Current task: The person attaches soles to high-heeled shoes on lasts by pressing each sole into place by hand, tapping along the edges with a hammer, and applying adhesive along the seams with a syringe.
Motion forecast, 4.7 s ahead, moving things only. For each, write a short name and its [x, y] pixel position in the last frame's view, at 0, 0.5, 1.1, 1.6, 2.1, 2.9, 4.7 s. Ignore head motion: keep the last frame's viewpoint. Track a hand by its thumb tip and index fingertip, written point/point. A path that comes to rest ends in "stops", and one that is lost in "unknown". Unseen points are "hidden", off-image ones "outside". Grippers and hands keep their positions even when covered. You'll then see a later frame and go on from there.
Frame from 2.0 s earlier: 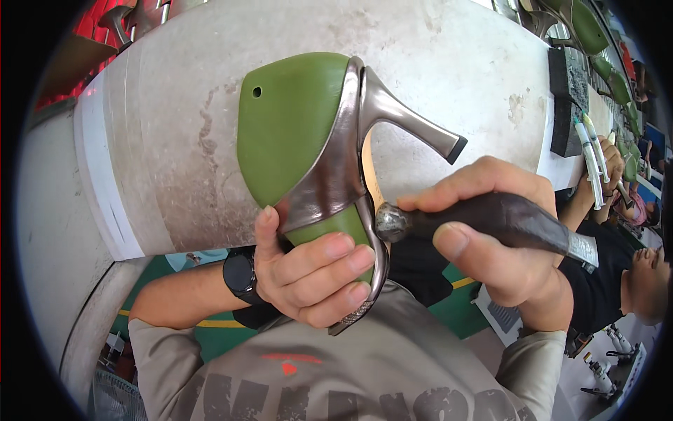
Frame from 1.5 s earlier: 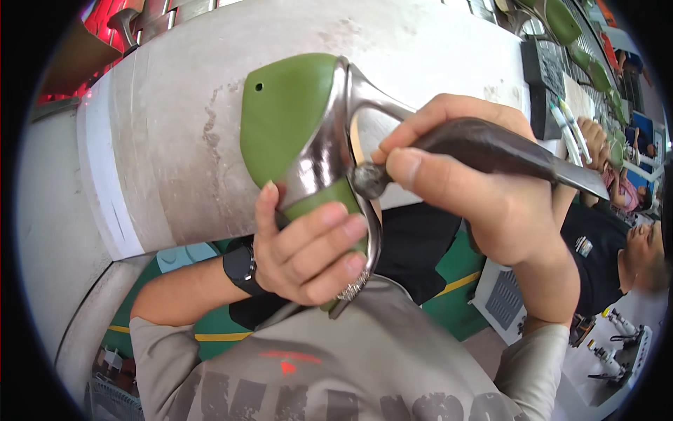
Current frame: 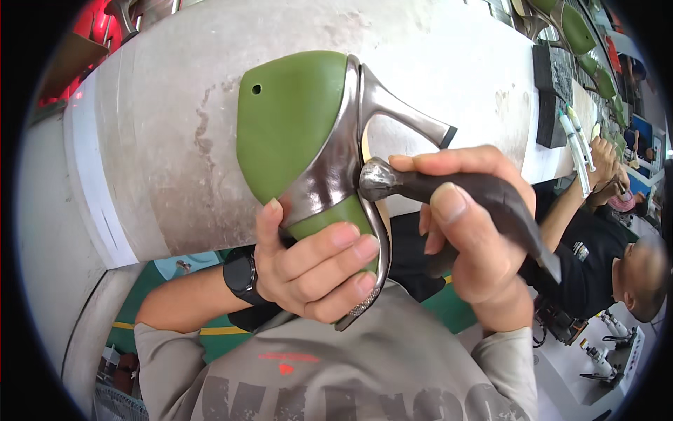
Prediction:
metallic high-heeled shoe on green last: [321, 179] [325, 172] [325, 171] [316, 160] [311, 143] [222, 79] outside
cobbler's hammer: [473, 195] [494, 149] [501, 201] [482, 249] [471, 282] [470, 121] [470, 121]
left hand: [357, 263]/[365, 273] [357, 254]/[364, 264] [359, 257]/[365, 266] [355, 249]/[363, 261] [355, 233]/[365, 246] [55, 247]/[73, 113] [414, 136]/[420, 99]
right hand: [441, 190]/[423, 162] [427, 156]/[415, 145] [474, 190]/[441, 185] [491, 259]/[461, 236] [467, 327]/[451, 265] [481, 226]/[487, 167] unknown

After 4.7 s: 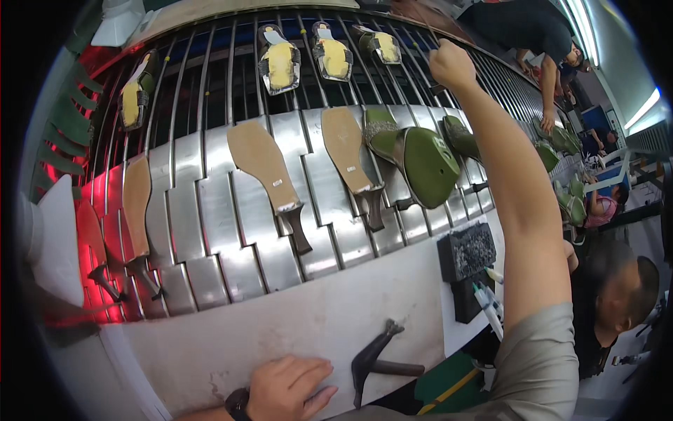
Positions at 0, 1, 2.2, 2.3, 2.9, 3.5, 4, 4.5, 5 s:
rhinestone-strap shoe upper on green last: hidden outside [216, 414] [218, 417] [219, 416] [203, 412] [210, 412] outside outside
tan sole with metallic heel: hidden outside [287, 354] stops
left hand: [332, 382]/[328, 367] outside outside/[201, 400] outside/[200, 399] outside/[208, 399] [237, 411]/[221, 404] [228, 415]/[211, 386] [228, 417]/[215, 396] [228, 416]/[218, 399]
right hand: [427, 52]/[438, 48] outside/[307, 407] [252, 415]/[263, 413] [258, 420]/outside [271, 413]/[277, 420] [263, 403]/[267, 410] outside/[250, 413] [236, 418]/[234, 409] [232, 416]/[234, 412]

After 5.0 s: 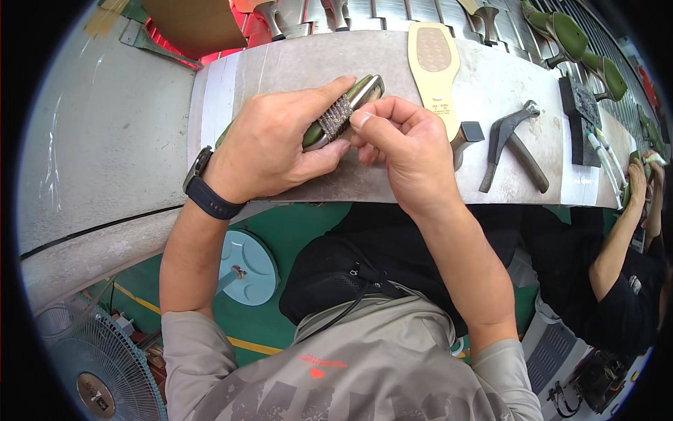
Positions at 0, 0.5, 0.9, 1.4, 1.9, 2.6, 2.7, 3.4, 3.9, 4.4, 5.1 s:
rhinestone-strap shoe upper on green last: [312, 131] [314, 133] [318, 130] [336, 100] [317, 95] [472, 171] [486, 144] [435, 210] [438, 204] [418, 236] [355, 93]
tan sole with metallic heel: [439, 88] [439, 88] [439, 88] [440, 81] [431, 104] [473, 262] [447, 246] [456, 245] [465, 249] [464, 248] [429, 161]
left hand: [334, 139]/[357, 74] [337, 139]/[364, 75] [333, 138]/[359, 71] [357, 81]/[354, 58] [220, 38]/outside [484, 115]/[498, 35] [503, 152]/[517, 63] [515, 319]/[533, 112] [514, 270]/[542, 111] [497, 183]/[536, 121] outside
right hand: [356, 111]/[356, 118] [356, 109]/[356, 117] [348, 102]/[365, 120] [454, 95]/[444, 102] [446, 153]/[457, 143] [477, 287]/[458, 252] [475, 263]/[447, 255] [476, 267]/[442, 250] [492, 260]/[452, 240] [484, 267]/[444, 251] [431, 220]/[416, 211]

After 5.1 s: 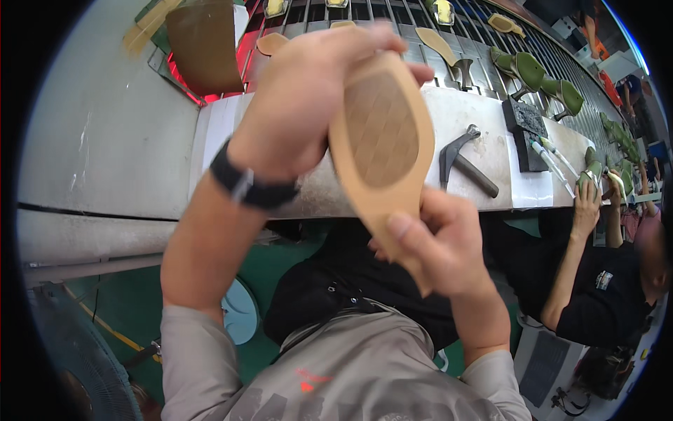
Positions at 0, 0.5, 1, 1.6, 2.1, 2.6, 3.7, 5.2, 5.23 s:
rhinestone-strap shoe upper on green last: [336, 132] [400, 145] [389, 149] [351, 211] [369, 227] [435, 144] [369, 195] [366, 191] [366, 191]
tan sole with metallic heel: [389, 179] [439, 148] [432, 158] [334, 262] [350, 283] [454, 169] [397, 223] [380, 193] [380, 193]
left hand: [380, 26]/[403, 54] [441, 191]/[437, 87] [430, 194]/[427, 102] [351, 303]/[337, 180] [371, 301]/[365, 199] [374, 150]/[388, 141] [408, 165]/[406, 153] [379, 120]/[399, 146] [382, 122]/[399, 147]
right hand: [391, 214]/[382, 213] [440, 166]/[417, 160] [428, 180]/[411, 175] [356, 261]/[379, 247] [388, 252]/[407, 269] [456, 164]/[413, 161] [415, 264]/[399, 238] [395, 192]/[362, 185] [394, 192]/[362, 185]

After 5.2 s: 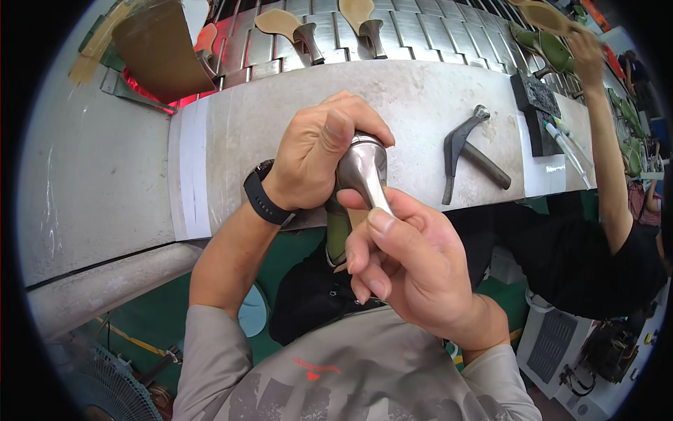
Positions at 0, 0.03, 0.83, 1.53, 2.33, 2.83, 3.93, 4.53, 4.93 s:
rhinestone-strap shoe upper on green last: [342, 205] [341, 205] [357, 170] [363, 172] [362, 173] [357, 150] [343, 155] [358, 149] [361, 147]
tan sole with metallic heel: [360, 205] [359, 205] [392, 175] [400, 179] [400, 175] [361, 123] [343, 189] [348, 182] [369, 167]
left hand: [345, 117]/[384, 140] [350, 119]/[384, 141] [399, 82]/[392, 104] [406, 83]/[396, 100] [407, 82]/[397, 101] [330, 127]/[301, 85] [345, 196]/[328, 157] [349, 196]/[355, 141] [368, 187]/[349, 130]
right hand: [376, 206]/[338, 195] [375, 206]/[338, 195] [413, 108]/[403, 134] [380, 147]/[389, 138] [388, 198]/[396, 150] [351, 139]/[376, 95] [356, 183]/[346, 140] [363, 165]/[354, 125] [394, 163]/[387, 92]

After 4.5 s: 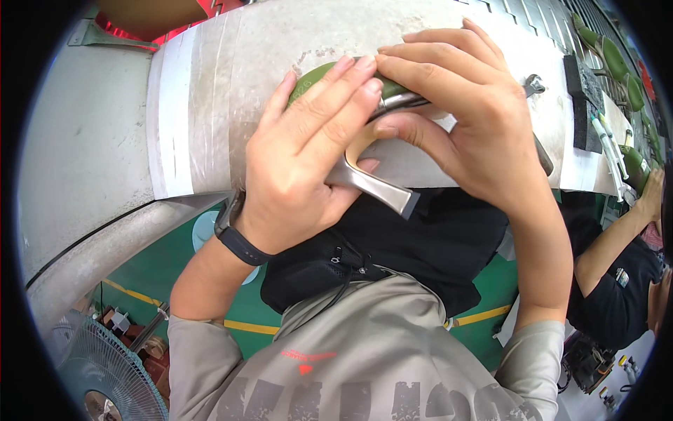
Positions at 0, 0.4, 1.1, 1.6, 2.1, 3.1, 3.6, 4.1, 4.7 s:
cobbler's hammer: [536, 132] [536, 132] [516, 113] [573, 150] [470, 194] [450, 198] [541, 174] [550, 127] [531, 118]
rhinestone-strap shoe upper on green last: [384, 93] [389, 91] [400, 87] [406, 84] [415, 81] [414, 83] [413, 85] [457, 83] [448, 85]
tan sole with metallic heel: [366, 137] [396, 119] [415, 106] [411, 115] [416, 116] [402, 127] [419, 126] [475, 79] [466, 83]
left hand: [362, 153]/[382, 81] [391, 145]/[374, 65] [410, 103]/[412, 25] [418, 73]/[417, 35] [422, 74]/[419, 36] [417, 59]/[408, 46] [434, 93]/[423, 22] [444, 106]/[475, 8] [442, 112]/[463, 9]
right hand: [389, 116]/[385, 58] [430, 118]/[436, 23] [523, 122]/[531, 87] [563, 156]/[549, 99] [425, 175]/[453, 127] [411, 164]/[432, 126] [498, 157]/[509, 115] [517, 126]/[519, 85] [513, 122]/[502, 89]

